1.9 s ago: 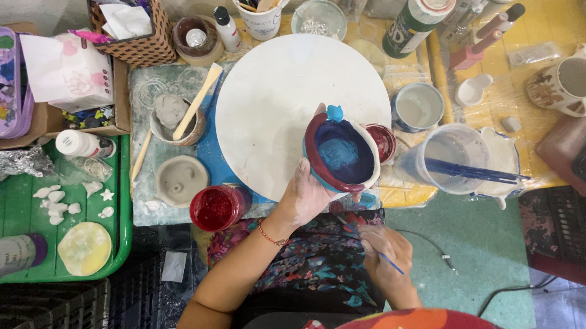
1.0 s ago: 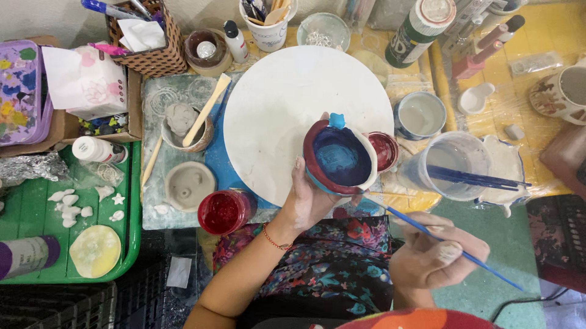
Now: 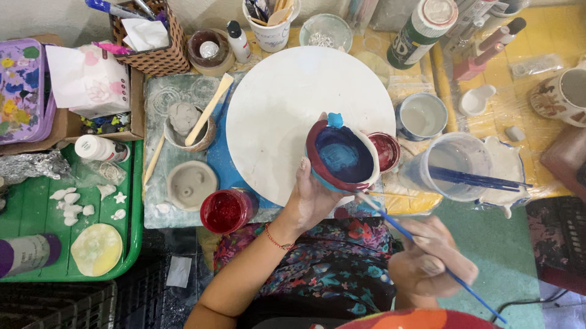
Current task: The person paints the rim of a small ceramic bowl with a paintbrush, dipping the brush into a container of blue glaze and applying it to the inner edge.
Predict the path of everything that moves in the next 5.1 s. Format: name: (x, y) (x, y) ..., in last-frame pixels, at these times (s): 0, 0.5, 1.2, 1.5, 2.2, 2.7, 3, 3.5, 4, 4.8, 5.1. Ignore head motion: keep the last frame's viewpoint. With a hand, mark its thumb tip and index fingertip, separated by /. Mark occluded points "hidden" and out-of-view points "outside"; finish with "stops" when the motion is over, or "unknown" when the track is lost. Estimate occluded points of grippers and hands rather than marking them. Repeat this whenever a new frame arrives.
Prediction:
blue-handled paintbrush: (430, 256) (439, 261) (450, 238) (439, 238) (478, 246) (382, 249) (365, 246) (368, 243) (376, 241) (386, 243) (381, 242)
left hand: (299, 157)/(336, 136) (299, 151)/(328, 113) (299, 154)/(355, 150) (298, 153)/(353, 149) (296, 150)/(353, 149) (289, 147)/(349, 149) (291, 146)/(352, 148) (292, 144)/(350, 148) (294, 146)/(353, 147) (294, 145)/(350, 146) (294, 147)/(346, 143)
right hand: (433, 258)/(436, 237) (449, 266)/(450, 243) (461, 246)/(459, 225) (441, 249)/(444, 229) (499, 262)/(485, 244) (376, 243)/(381, 238) (353, 238)/(361, 234) (359, 236)/(366, 234) (368, 234)/(373, 231) (378, 235)/(380, 231) (371, 232)/(374, 229)

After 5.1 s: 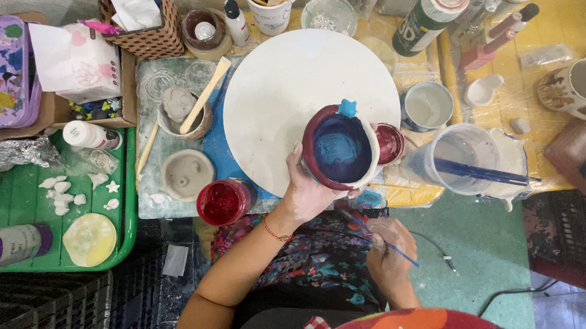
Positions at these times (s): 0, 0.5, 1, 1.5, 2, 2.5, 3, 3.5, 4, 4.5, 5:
small blue ceramic bowl with red rim and star: (341, 148) (340, 149) (338, 153) (342, 156) (350, 174) (351, 177) stops
blue-handled paintbrush: (382, 239) (463, 250) (517, 230) (441, 238) (452, 254) (544, 205) (516, 243) (446, 256) (436, 255) (443, 258) (466, 252)
left hand: (293, 141)/(347, 137) (292, 135)/(356, 149) (290, 142)/(334, 123) (295, 146)/(347, 140) (303, 168)/(342, 131) (309, 169)/(342, 139) (311, 172)/(346, 130) stops
right hand: (372, 228)/(374, 226) (492, 261)/(487, 251) (551, 242)/(532, 235) (456, 247)/(449, 230) (466, 258)/(452, 242) (546, 210)/(541, 204) (535, 252)/(518, 234) (461, 271)/(451, 246) (444, 269)/(437, 245) (459, 270)/(448, 248) (485, 263)/(463, 242)

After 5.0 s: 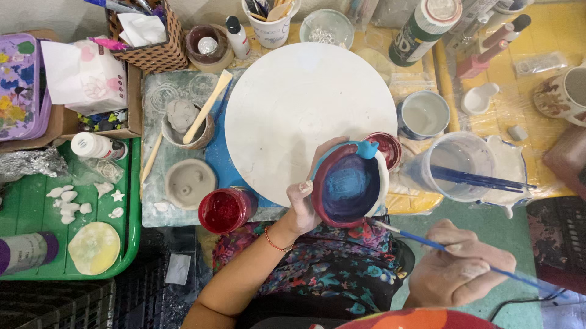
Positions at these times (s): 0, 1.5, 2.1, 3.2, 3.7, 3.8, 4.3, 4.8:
small blue ceramic bowl with red rim and star: (350, 184) (337, 157) (337, 157) (333, 157) stops
blue-handled paintbrush: (462, 256) (449, 242) (436, 239) (371, 257) (375, 254) (374, 253) (518, 216) (475, 253)
left hand: (309, 180)/(347, 139) (297, 145)/(345, 142) (293, 146)/(346, 145) (286, 145)/(343, 152) (288, 142)/(346, 140) (287, 145)/(341, 138) (286, 144)/(348, 147) (287, 143)/(346, 143)
right hand: (481, 267)/(459, 246) (465, 250)/(455, 232) (458, 250)/(453, 229) (360, 252)/(369, 245) (363, 248)/(371, 244) (368, 250)/(373, 245) (524, 218)/(528, 218) (516, 267)/(504, 260)

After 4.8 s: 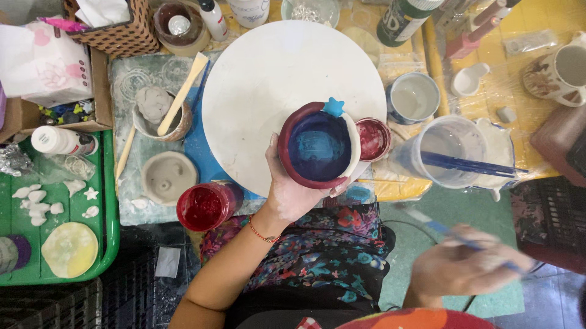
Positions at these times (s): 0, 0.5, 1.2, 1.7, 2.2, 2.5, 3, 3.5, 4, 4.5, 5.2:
small blue ceramic bowl with red rim and star: (319, 145) (319, 145) (320, 144) (320, 144) (320, 149) (322, 151) (322, 153) (321, 171) (326, 172) (323, 169) (322, 169)
blue-handled paintbrush: (462, 239) (365, 246) (361, 241) (373, 240) (374, 238) (364, 236) (368, 239) (455, 249) (451, 232) (408, 225) (410, 235)
right hand: (502, 252)/(490, 245) (360, 238)/(367, 238) (358, 236)/(365, 235) (368, 235)/(374, 232) (365, 228)/(372, 225) (359, 229)/(366, 227) (365, 232)/(370, 229) (492, 266)/(466, 247) (475, 247)/(456, 229) (419, 226)/(414, 221) (412, 236)/(410, 227)

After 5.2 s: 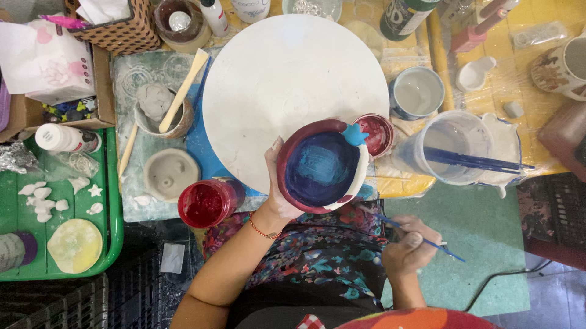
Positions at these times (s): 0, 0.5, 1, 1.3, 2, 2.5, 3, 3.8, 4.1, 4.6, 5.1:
small blue ceramic bowl with red rim and star: (322, 166) (323, 166) (322, 164) (322, 163) (321, 164) (323, 165) (329, 171) (334, 176) (329, 168) (323, 152) (321, 148)
blue-handled paintbrush: (412, 233) (413, 238) (407, 228) (399, 234) (377, 241) (406, 244) (447, 235) (438, 234) (436, 237) (445, 234) (441, 224)
left hand: (274, 137)/(335, 127) (273, 136)/(335, 126) (273, 135)/(335, 125) (274, 133)/(334, 126) (273, 135)/(336, 127) (275, 136)/(337, 127) (283, 141)/(342, 138) (292, 149)/(352, 133) (287, 135)/(346, 135) (276, 124)/(344, 138) (274, 121)/(342, 133)
right hand: (414, 234)/(412, 225) (415, 241)/(413, 230) (409, 231)/(408, 223) (398, 235)/(401, 225) (373, 241)/(378, 231) (415, 249)/(409, 237) (463, 241)/(447, 223) (454, 244)/(438, 224) (462, 244)/(436, 225) (462, 240)/(444, 219) (460, 227)/(444, 211)

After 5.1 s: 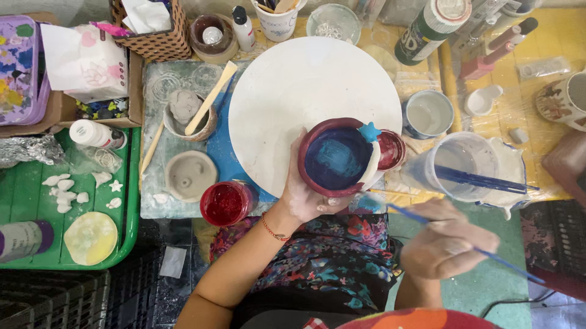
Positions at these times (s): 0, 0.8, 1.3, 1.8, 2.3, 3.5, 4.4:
small blue ceramic bowl with red rim and star: (339, 157) (335, 158) (340, 169) (344, 172) (341, 165) (344, 165) (343, 170)
blue-handled paintbrush: (451, 238) (452, 223) (482, 205) (474, 186) (493, 225) (381, 252) (481, 194)
left hand: (296, 128)/(360, 144) (297, 127)/(355, 136) (301, 131)/(363, 144) stops
right hand: (470, 241)/(454, 225) (472, 225)/(456, 211) (513, 212)/(493, 201) (487, 183)/(471, 181) (530, 235)/(509, 220) (376, 243)/(378, 242) (487, 196)/(468, 193)

